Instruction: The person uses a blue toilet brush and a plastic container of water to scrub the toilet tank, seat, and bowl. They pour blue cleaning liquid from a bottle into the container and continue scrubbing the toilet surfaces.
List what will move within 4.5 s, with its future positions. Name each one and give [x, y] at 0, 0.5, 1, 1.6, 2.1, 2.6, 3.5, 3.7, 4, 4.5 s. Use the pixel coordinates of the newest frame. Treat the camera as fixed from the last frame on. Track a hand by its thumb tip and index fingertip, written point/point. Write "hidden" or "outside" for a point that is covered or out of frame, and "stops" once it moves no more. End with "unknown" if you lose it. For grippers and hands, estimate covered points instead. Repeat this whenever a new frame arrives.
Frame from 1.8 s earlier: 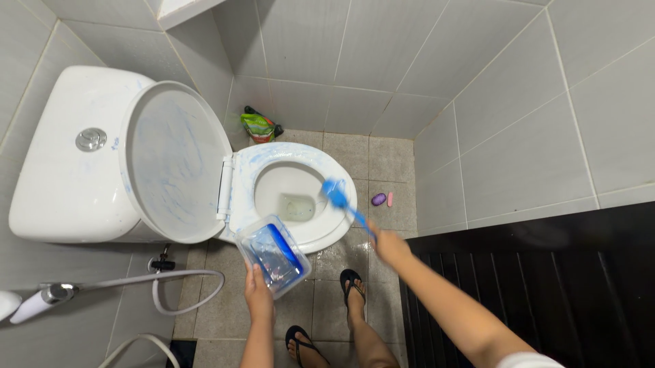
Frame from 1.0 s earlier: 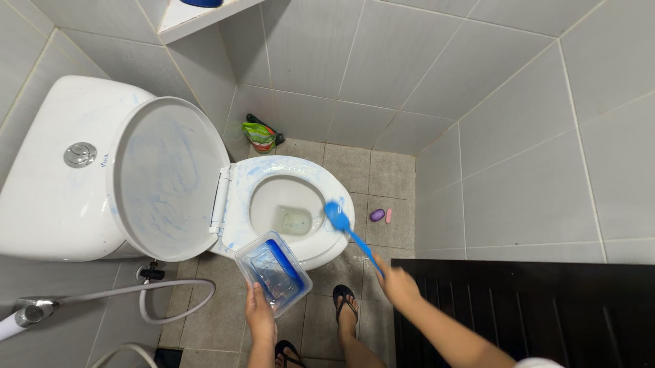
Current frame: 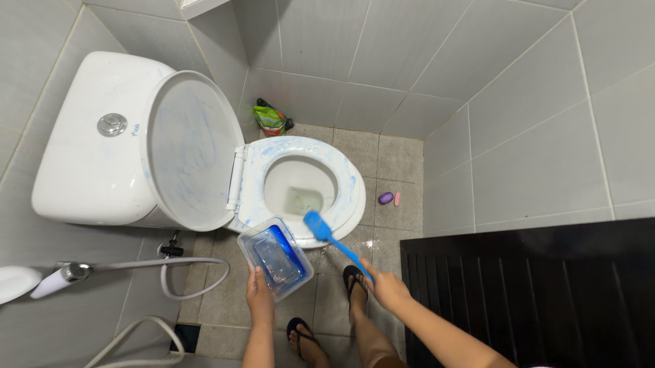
blue toilet brush: [338, 245] [334, 257] [308, 266] [311, 262] [324, 244] [267, 257] [351, 201] [360, 179] [372, 166] [351, 188]
clear plastic container: [275, 257] [266, 266] [254, 272] [240, 286] [234, 286] [232, 284] [286, 240] [292, 233] stops
left hand: [258, 268]/[253, 258] [247, 276]/[244, 264] [235, 285]/[235, 272] [219, 299]/[220, 284] [214, 300]/[217, 285] [212, 298]/[213, 283] [269, 249]/[268, 241] [275, 241]/[275, 235] [281, 236]/[285, 232] [279, 238]/[279, 233]
right hand: [366, 277]/[363, 254] [360, 300]/[360, 277] [321, 315]/[326, 291] [326, 299]/[332, 276] [341, 278]/[342, 254] [293, 297]/[288, 273] [380, 236]/[373, 214] [388, 210]/[380, 191] [396, 196]/[388, 178] [381, 211]/[372, 195]

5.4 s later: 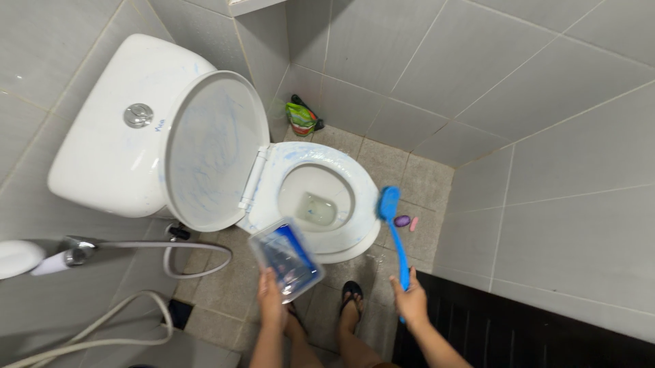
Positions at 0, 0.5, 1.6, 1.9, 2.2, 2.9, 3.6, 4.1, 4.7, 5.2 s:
blue toilet brush: [396, 238] [370, 207] [393, 190] [391, 189] [425, 187] [367, 165] [307, 184] [274, 184] [289, 201] [304, 258]
clear plastic container: [287, 260] [330, 228] [361, 213] [355, 212] [375, 217] [310, 210] [253, 225] [220, 229] [238, 233] [237, 216]
white toilet seat: [315, 197] [315, 197] [315, 197] [315, 197] [317, 192] [268, 160] [221, 156] stops
left hand: [270, 270]/[272, 260] [312, 236]/[314, 229] [337, 243]/[333, 227] [344, 244]/[340, 223] [335, 250]/[336, 216] [247, 225]/[213, 179] [178, 207]/[105, 181] [187, 218]/[119, 186] [210, 243]/[208, 223] [231, 223]/[204, 206]
right hand: [394, 279]/[409, 270] [365, 244]/[366, 242] [385, 224]/[386, 224] [383, 224]/[383, 222] [409, 231]/[415, 224] [354, 216]/[360, 218] [293, 231]/[302, 234] [257, 231]/[272, 232] [273, 245]/[286, 246] [356, 320]/[348, 272]

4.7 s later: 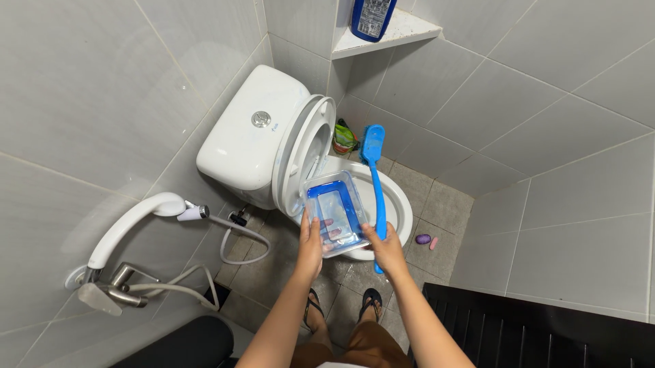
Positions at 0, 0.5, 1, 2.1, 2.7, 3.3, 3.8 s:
blue toilet brush: [379, 194] [416, 227] [436, 240] [353, 187] [332, 208] [328, 199] [327, 185]
clear plastic container: [336, 213] [334, 201] [359, 212] [280, 209] [254, 215] [246, 221] [244, 227]
left hand: [316, 217]/[309, 203] [331, 205]/[310, 190] [353, 218]/[338, 199] [261, 218]/[245, 206] [236, 226]/[220, 214] [227, 234]/[213, 220] [226, 241]/[213, 228]
right hand: [366, 224]/[369, 228] [452, 266]/[442, 240] [471, 269]/[457, 249] [383, 217]/[371, 213] [358, 242]/[355, 225] [351, 231]/[352, 213] [345, 230]/[351, 206]

